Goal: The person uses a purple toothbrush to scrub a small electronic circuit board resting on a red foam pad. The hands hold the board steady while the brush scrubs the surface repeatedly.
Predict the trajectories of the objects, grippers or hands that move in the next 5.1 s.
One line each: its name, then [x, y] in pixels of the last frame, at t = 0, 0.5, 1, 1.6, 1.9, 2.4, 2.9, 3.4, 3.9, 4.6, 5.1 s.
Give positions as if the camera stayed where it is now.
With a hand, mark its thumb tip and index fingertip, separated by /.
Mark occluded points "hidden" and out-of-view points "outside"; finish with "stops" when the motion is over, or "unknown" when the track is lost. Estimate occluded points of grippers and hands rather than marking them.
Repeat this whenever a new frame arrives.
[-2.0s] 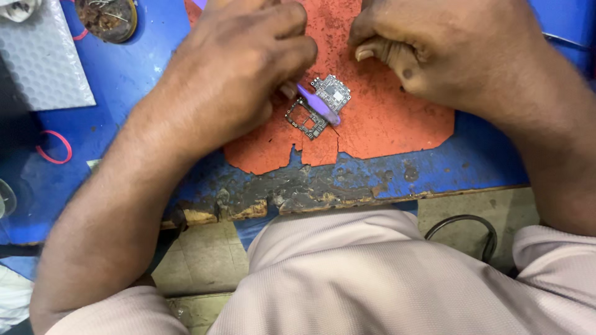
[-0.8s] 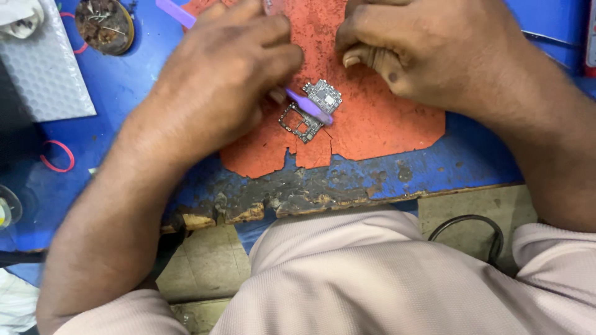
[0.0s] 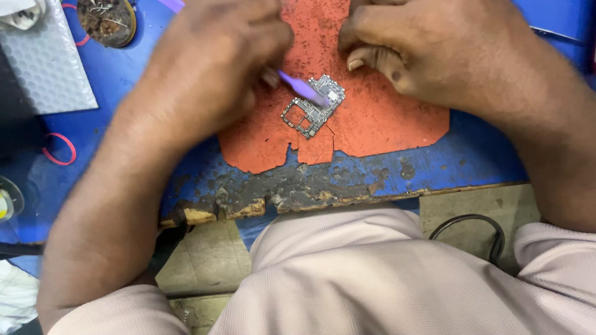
purple toothbrush: [296, 84] [288, 75] [303, 95] [305, 94] [303, 93] [288, 72] [304, 93] [298, 82] [306, 87] [299, 72] [319, 98]
left hand: [267, 66]/[260, 64] [256, 61]/[247, 58] [268, 78]/[265, 72] [270, 85]/[264, 79] [266, 83]/[260, 80] [259, 61]/[255, 54] [270, 76]/[267, 70] [272, 68]/[264, 60] [281, 76]/[266, 72] [264, 62]/[265, 59] [280, 89]/[278, 84]
right hand: [357, 58]/[347, 45] [359, 67]/[352, 49] [356, 65]/[350, 45] [353, 64]/[347, 43] [348, 59]/[339, 40] [349, 65]/[342, 36] [345, 65]/[357, 27] [347, 67]/[363, 32] [346, 68]/[361, 31] [345, 69]/[358, 31] [347, 71]/[355, 33]

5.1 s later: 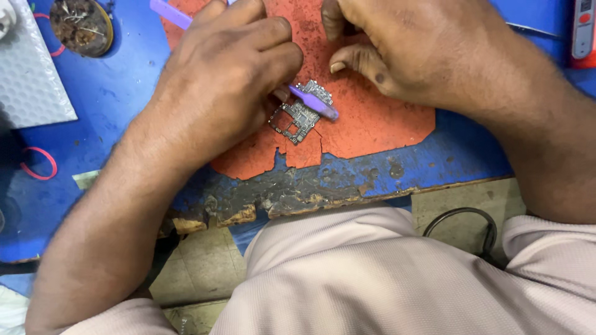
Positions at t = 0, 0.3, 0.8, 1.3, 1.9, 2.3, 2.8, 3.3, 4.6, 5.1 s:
purple toothbrush: [306, 98] [304, 100] [283, 74] [303, 97] [305, 102] [295, 90] [293, 87] [305, 89] [301, 95] [303, 95]
left hand: [267, 89]/[264, 84] [267, 87]/[266, 82] [258, 61]/[243, 57] [264, 88]/[263, 83] [263, 94]/[265, 86] [263, 78]/[260, 70] [267, 80]/[260, 68] [269, 82]/[265, 71] [266, 88]/[261, 80] [275, 85]/[263, 78]

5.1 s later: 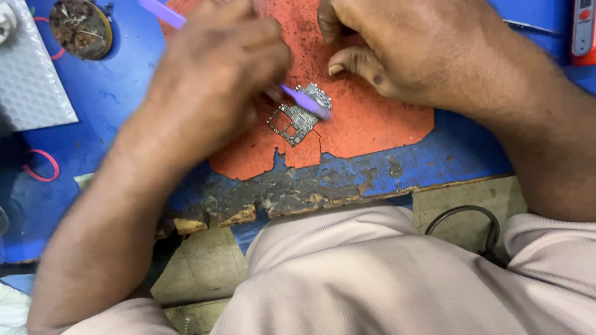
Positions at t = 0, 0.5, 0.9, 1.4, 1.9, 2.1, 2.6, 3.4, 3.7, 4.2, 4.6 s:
purple toothbrush: [300, 98] [293, 84] [308, 94] [284, 84] [299, 108] [295, 100] [280, 95] [293, 111] [294, 115] [282, 102] [286, 95]
left hand: [272, 88]/[260, 81] [266, 75]/[255, 70] [275, 83]/[266, 76] [258, 74]/[251, 69] [264, 95]/[263, 93] [262, 89]/[269, 73] [254, 81]/[245, 75] [267, 102]/[266, 96] [272, 98]/[264, 95] [255, 90]/[251, 83] [256, 83]/[256, 76]

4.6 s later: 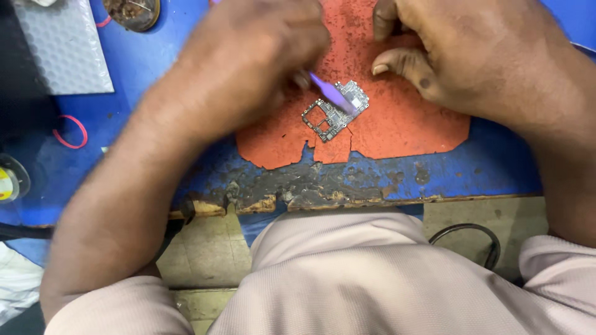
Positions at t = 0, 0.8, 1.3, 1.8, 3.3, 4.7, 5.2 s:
purple toothbrush: [326, 88] [328, 81] [347, 96] [334, 77] [322, 96] [333, 122] [334, 121]
left hand: [298, 74]/[300, 66] [302, 64]/[301, 58] [324, 77]/[315, 75] [308, 61]/[307, 55] [298, 78]/[296, 65] [311, 108]/[313, 101] [313, 105]/[313, 98]

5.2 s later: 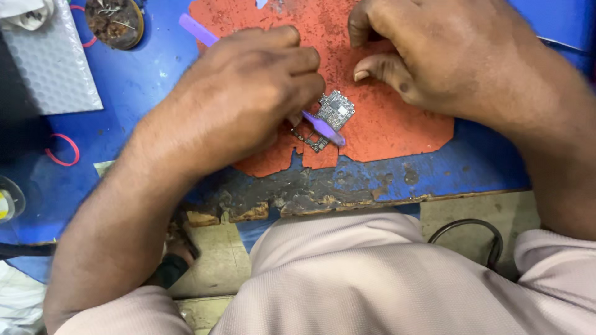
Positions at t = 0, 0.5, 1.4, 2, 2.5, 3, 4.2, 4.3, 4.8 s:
purple toothbrush: [319, 124] [307, 109] [309, 101] [320, 108] [320, 95] [323, 93] [338, 110] [323, 86] [343, 120]
left hand: [297, 108]/[296, 102] [278, 97]/[277, 87] [275, 91]/[280, 74] [295, 95]/[287, 89] [296, 86]/[288, 76] [300, 84]/[287, 78] [319, 100]/[302, 93] [302, 85]/[287, 73] [323, 115]/[320, 107]

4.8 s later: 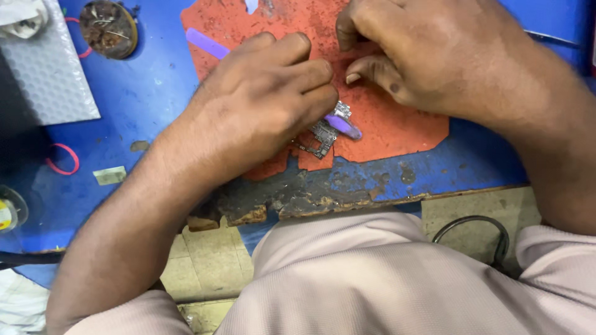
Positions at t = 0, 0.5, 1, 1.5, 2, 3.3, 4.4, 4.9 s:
purple toothbrush: [334, 121] [314, 105] [316, 116] [322, 139] [305, 114] [312, 102] [309, 92] [327, 110]
left hand: [314, 116]/[311, 108] [287, 96]/[283, 90] [290, 111]/[289, 104] [291, 139]/[297, 127] [280, 110]/[284, 101] [286, 97]/[287, 89] [283, 88]/[279, 77] [304, 106]/[303, 101]

